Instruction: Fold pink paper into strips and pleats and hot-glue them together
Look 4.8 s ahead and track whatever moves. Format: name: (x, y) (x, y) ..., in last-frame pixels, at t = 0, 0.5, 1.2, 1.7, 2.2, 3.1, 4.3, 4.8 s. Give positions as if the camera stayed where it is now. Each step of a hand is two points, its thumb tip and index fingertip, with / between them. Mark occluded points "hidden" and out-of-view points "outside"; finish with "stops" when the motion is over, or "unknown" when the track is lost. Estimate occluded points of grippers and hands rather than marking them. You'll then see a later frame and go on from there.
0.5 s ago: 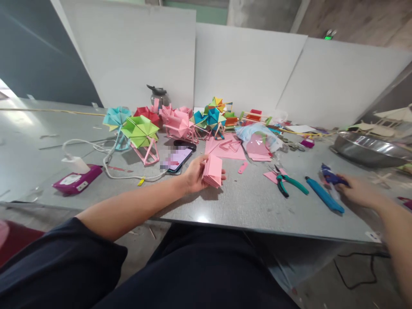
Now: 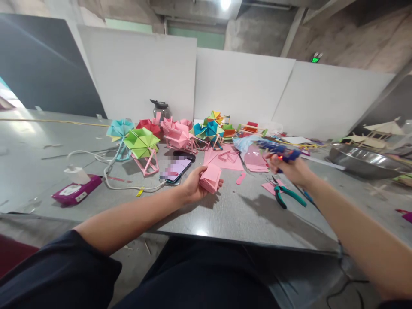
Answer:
dark blue hot glue gun: (281, 152) (242, 176) (238, 182) (237, 181) (237, 181) (243, 174) (246, 174) (240, 180)
left hand: (207, 168)/(220, 173) (208, 166)/(218, 171) (211, 170)/(220, 173) (212, 171)/(222, 175) (207, 167)/(217, 169) (208, 169)/(220, 170) (207, 168)/(218, 168) (204, 164)/(213, 166)
right hand: (265, 158)/(257, 163) (241, 181)/(232, 186) (237, 184)/(235, 192) unknown

